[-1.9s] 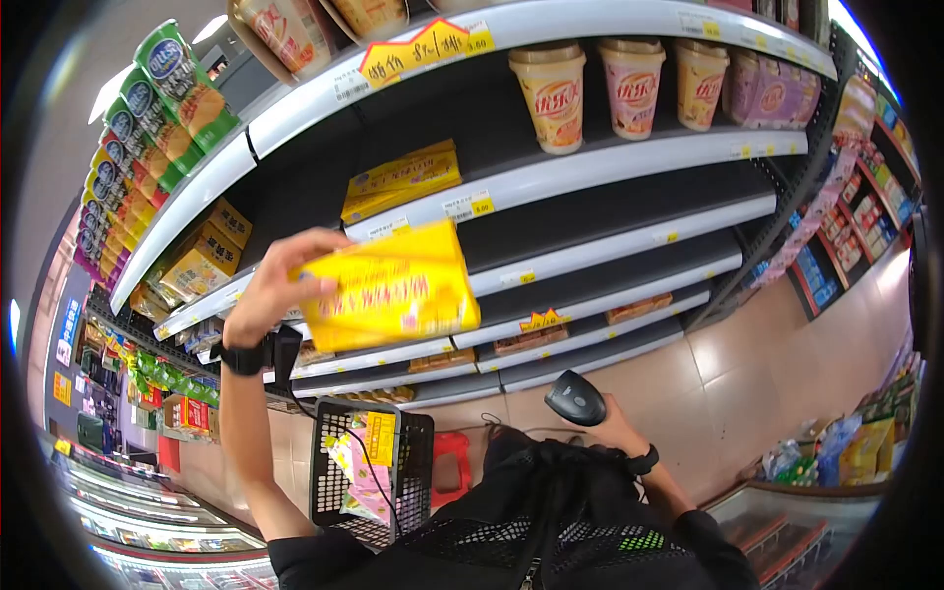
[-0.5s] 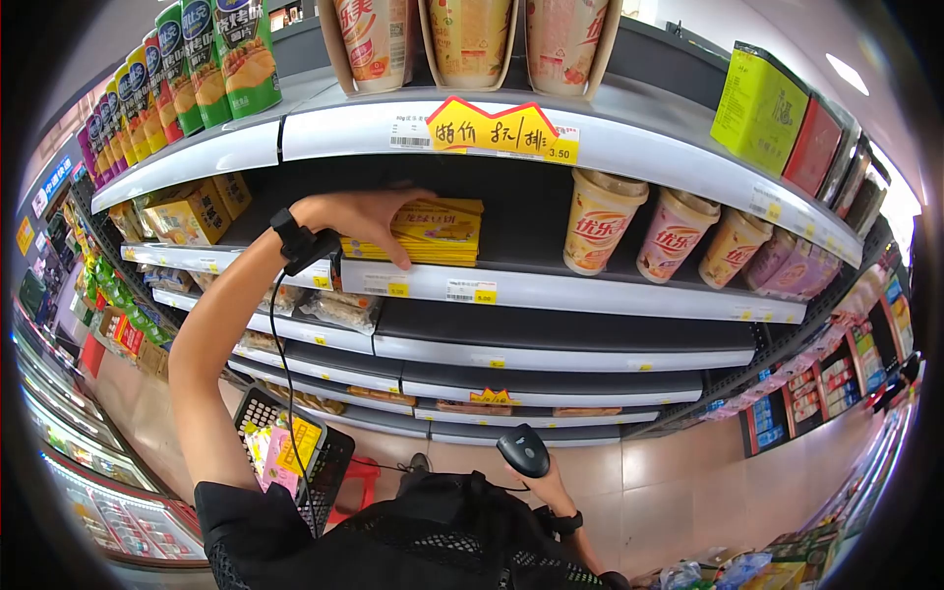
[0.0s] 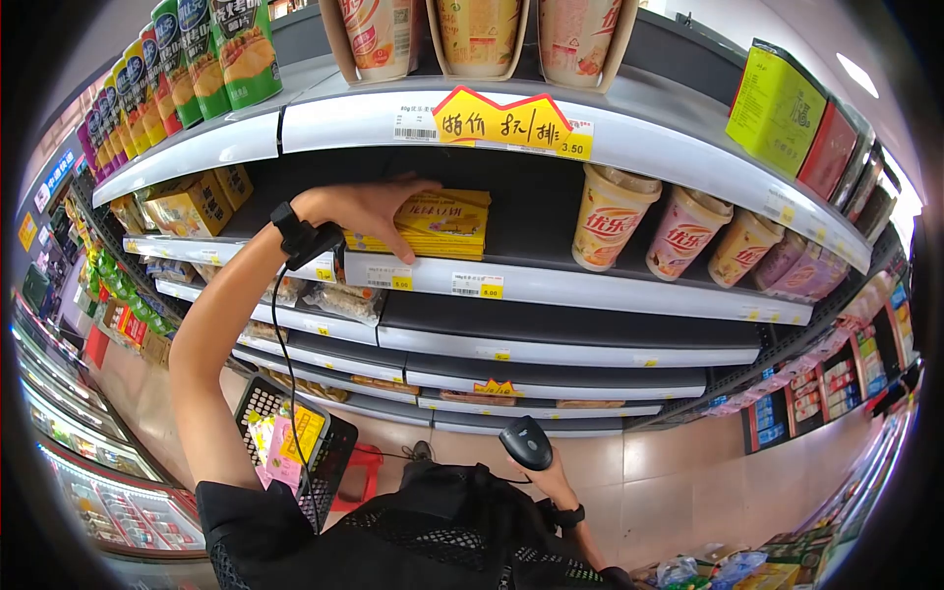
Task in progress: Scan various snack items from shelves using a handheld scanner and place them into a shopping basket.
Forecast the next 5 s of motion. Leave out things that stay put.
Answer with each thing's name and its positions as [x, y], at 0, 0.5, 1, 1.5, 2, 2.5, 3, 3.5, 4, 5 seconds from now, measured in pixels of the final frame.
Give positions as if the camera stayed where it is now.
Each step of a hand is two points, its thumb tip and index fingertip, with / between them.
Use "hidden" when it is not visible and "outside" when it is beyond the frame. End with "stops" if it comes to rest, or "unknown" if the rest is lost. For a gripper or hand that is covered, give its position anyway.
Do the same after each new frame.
black handheld barcode scanner: [527, 442] [532, 446] [531, 446] [527, 454] [493, 449] [394, 432] [323, 434] [311, 431] [383, 450] [508, 480]
flat yellow biscuit box: [302, 435] [302, 435] [302, 435] [302, 435] [302, 435] [297, 427] [282, 428] [281, 433] [227, 386] [406, 212]
left hand: [407, 266]/[437, 188] [402, 265]/[436, 185] [411, 267]/[438, 185] [402, 351]/[434, 275] [296, 450]/[280, 437] [304, 441]/[294, 437] [279, 438]/[287, 434] [274, 442]/[288, 435] [222, 404]/[237, 381] [380, 249]/[402, 201]
right hand: [509, 460]/[518, 454] [515, 463]/[524, 456] [515, 464]/[524, 456] [510, 470]/[522, 460] [485, 467]/[494, 458] [380, 449]/[390, 444] [318, 453]/[321, 441] [306, 453]/[307, 435] [365, 464]/[374, 463] [485, 495]/[496, 490]

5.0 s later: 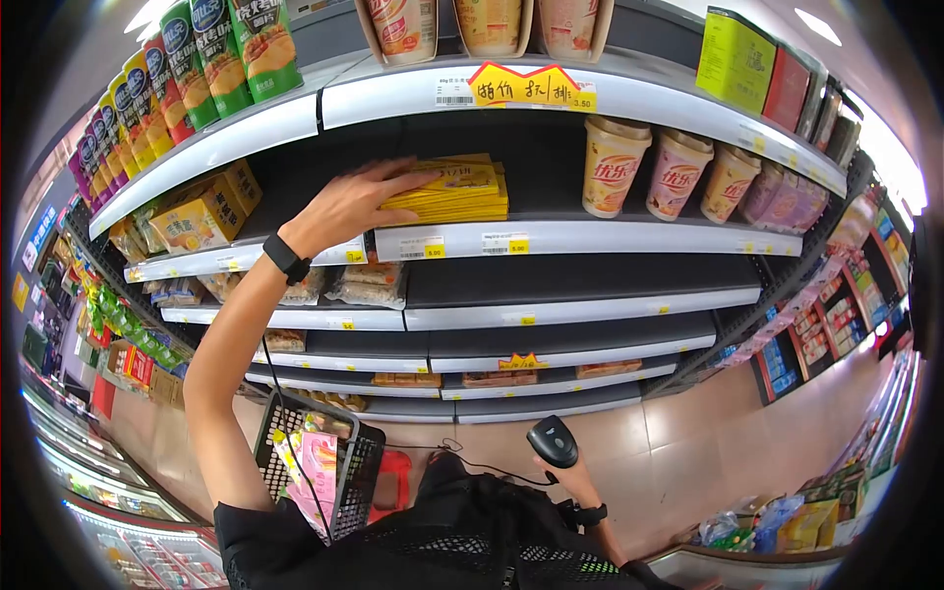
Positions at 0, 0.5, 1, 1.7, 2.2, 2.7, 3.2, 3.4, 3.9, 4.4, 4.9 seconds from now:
black handheld barcode scanner: [553, 441] [542, 428] [547, 426] [548, 429] [533, 456] [475, 470] [379, 487] [353, 487] [389, 492] [508, 489] [556, 497]
pink snack pack: [314, 469] [314, 469] [314, 469] [314, 469] [314, 469] [311, 455] [314, 467] [323, 476] [358, 482] [442, 425] [528, 274]
left hand: [416, 216]/[431, 170] [430, 210]/[436, 164] [434, 214]/[444, 164] [415, 258]/[413, 227] [330, 468]/[309, 448] [330, 481]/[294, 460] [305, 480]/[300, 460] [312, 488]/[314, 464] [347, 495]/[348, 465] [410, 462]/[415, 397] [505, 308]/[519, 247]
right hand: [534, 460]/[543, 453] [527, 446]/[535, 445] [532, 443]/[540, 441] [537, 440]/[546, 436] [524, 471]/[533, 461] [465, 486]/[473, 477] [370, 508]/[381, 497] [348, 506]/[357, 491] [382, 510]/[391, 498] [488, 509]/[499, 495] [538, 513]/[545, 503]

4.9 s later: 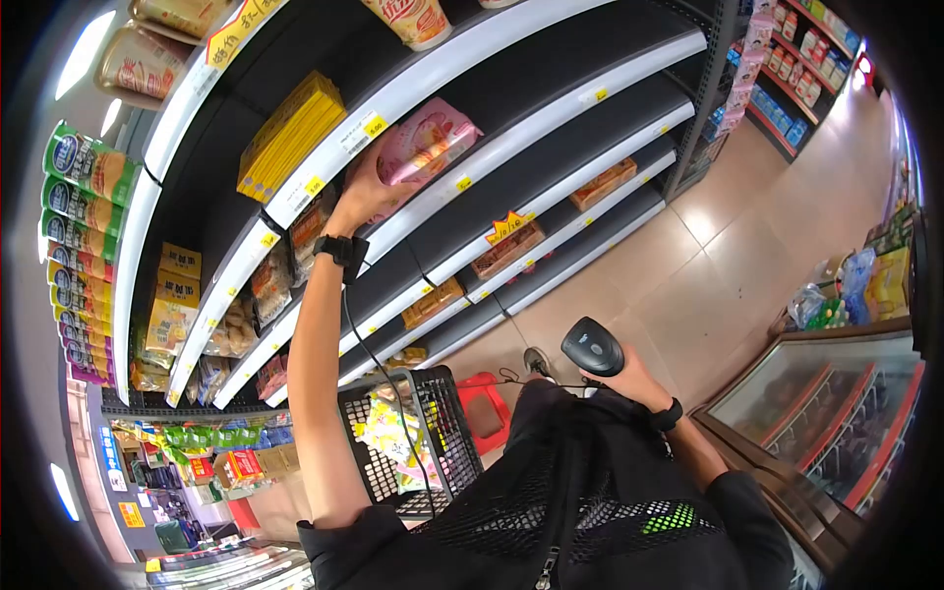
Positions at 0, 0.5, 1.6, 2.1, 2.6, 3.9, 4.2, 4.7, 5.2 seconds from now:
black handheld barcode scanner: [593, 347] [589, 339] [466, 405] [427, 419] [378, 452] [585, 347] [558, 319] [531, 279] [583, 320]
pink snack pack: [428, 145] [422, 155] [416, 168] stops
pink snack pack: hidden hidden [439, 467] [440, 465] [370, 485] [401, 161] [405, 162] [404, 155] [398, 154]
left hand: [418, 189]/[396, 129] [411, 204]/[388, 153] [436, 472]/[437, 480] [431, 471]/[437, 475] [347, 497]/[361, 490] [354, 156]/[338, 143] [348, 165]/[336, 147] [381, 205]/[356, 164] [371, 214]/[332, 181]
right hand: [580, 374]/[586, 358] [580, 366]/[585, 349] [465, 426]/[471, 411] [428, 440]/[432, 424] [386, 470]/[379, 452] [576, 377]/[580, 356] [548, 348]/[555, 332] [519, 306]/[525, 289] [571, 343]/[585, 327]

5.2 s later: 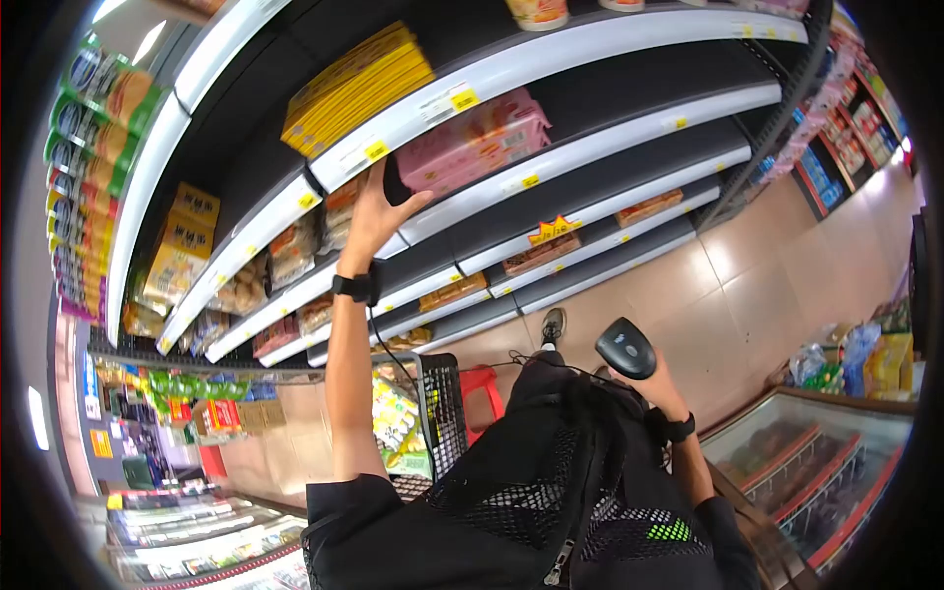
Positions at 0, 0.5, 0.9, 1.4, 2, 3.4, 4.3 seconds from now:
black handheld barcode scanner: [625, 348] [631, 354] [611, 357] [470, 383] [332, 405] [447, 396] [477, 354]
clear bag of pale snack bars: [341, 214] [341, 214] [353, 200] [324, 250] [349, 365] [426, 455] [426, 455]
clear bag of pale snack bars: [292, 252] [292, 252] [292, 252] [292, 252] [292, 252] [288, 255] [303, 321]
left hand: [430, 194]/[390, 149] [364, 220]/[318, 216] [370, 198]/[348, 177] [284, 265]/[310, 246] [320, 405]/[337, 381] [275, 273]/[258, 267] [312, 363]/[277, 339]
right hand: [610, 370]/[624, 355] [619, 375]/[631, 369] [598, 378]/[611, 373] [457, 414]/[468, 385] [333, 433]/[341, 426] [447, 426]/[452, 405] [476, 385]/[484, 370]

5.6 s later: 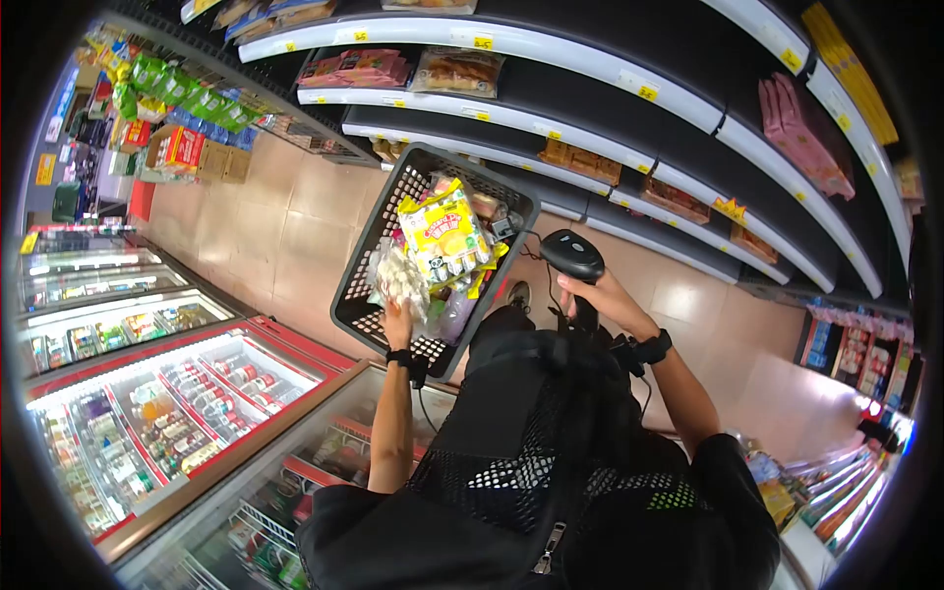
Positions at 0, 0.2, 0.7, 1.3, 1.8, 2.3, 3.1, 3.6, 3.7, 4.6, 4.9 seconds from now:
black handheld barcode scanner: [572, 257] [589, 262] [642, 293] [588, 293] [609, 308] [635, 320] [678, 300] [697, 305] [695, 309] [672, 319] [669, 315]
left hand: [407, 301]/[391, 296] [403, 286]/[379, 281] [487, 310]/[474, 304] [491, 315]/[473, 305] [465, 265]/[429, 244] [492, 296]/[482, 280] [486, 321]/[469, 320] [491, 325]/[485, 329] [503, 330]/[496, 332] [558, 368]/[545, 359] [584, 332]/[566, 324]
right hand: [562, 281]/[559, 281] [575, 285]/[574, 286] [622, 312]/[624, 315] [576, 318]/[578, 302] [592, 332]/[595, 320] [617, 343]/[620, 333] [673, 326]/[671, 312] [692, 335]/[688, 314] [690, 337]/[687, 317] [667, 346]/[664, 325] [664, 341]/[663, 329]

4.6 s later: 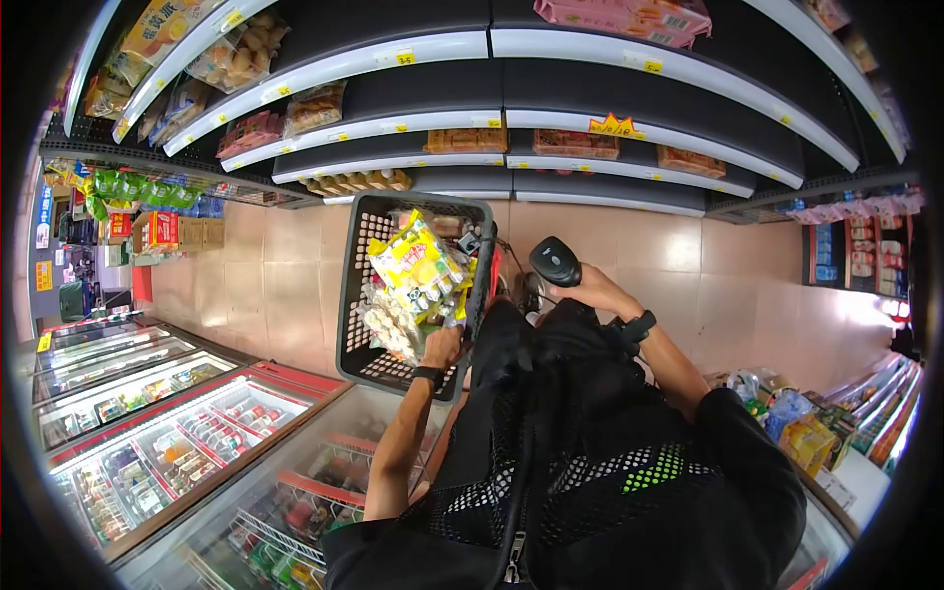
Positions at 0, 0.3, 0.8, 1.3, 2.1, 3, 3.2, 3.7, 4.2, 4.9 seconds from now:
black handheld barcode scanner: [556, 263] [544, 260] [560, 249] [663, 241] [665, 258] [644, 298] [636, 295] [624, 292] [590, 301] [716, 286]
yellow and white snack bag: [416, 264] [416, 264] [416, 264] [416, 264] [416, 264] [416, 264] [436, 250] [416, 250] [431, 251] [632, 203]
left hand: [471, 343]/[458, 337] [482, 302]/[466, 298] [482, 300]/[468, 293] [468, 277]/[459, 260] [482, 263]/[462, 266] [419, 266]/[378, 286] [421, 261]/[401, 271] [406, 271]/[380, 268] [406, 293]/[405, 266] [603, 201]/[594, 194]
right hand: [554, 293]/[552, 272] [541, 289]/[547, 276] [556, 275]/[561, 269] [660, 271]/[658, 257] [666, 283]/[666, 278] [634, 325]/[635, 310] [630, 324]/[632, 307] [629, 316]/[627, 298] [596, 335]/[590, 307] [709, 306]/[709, 289]

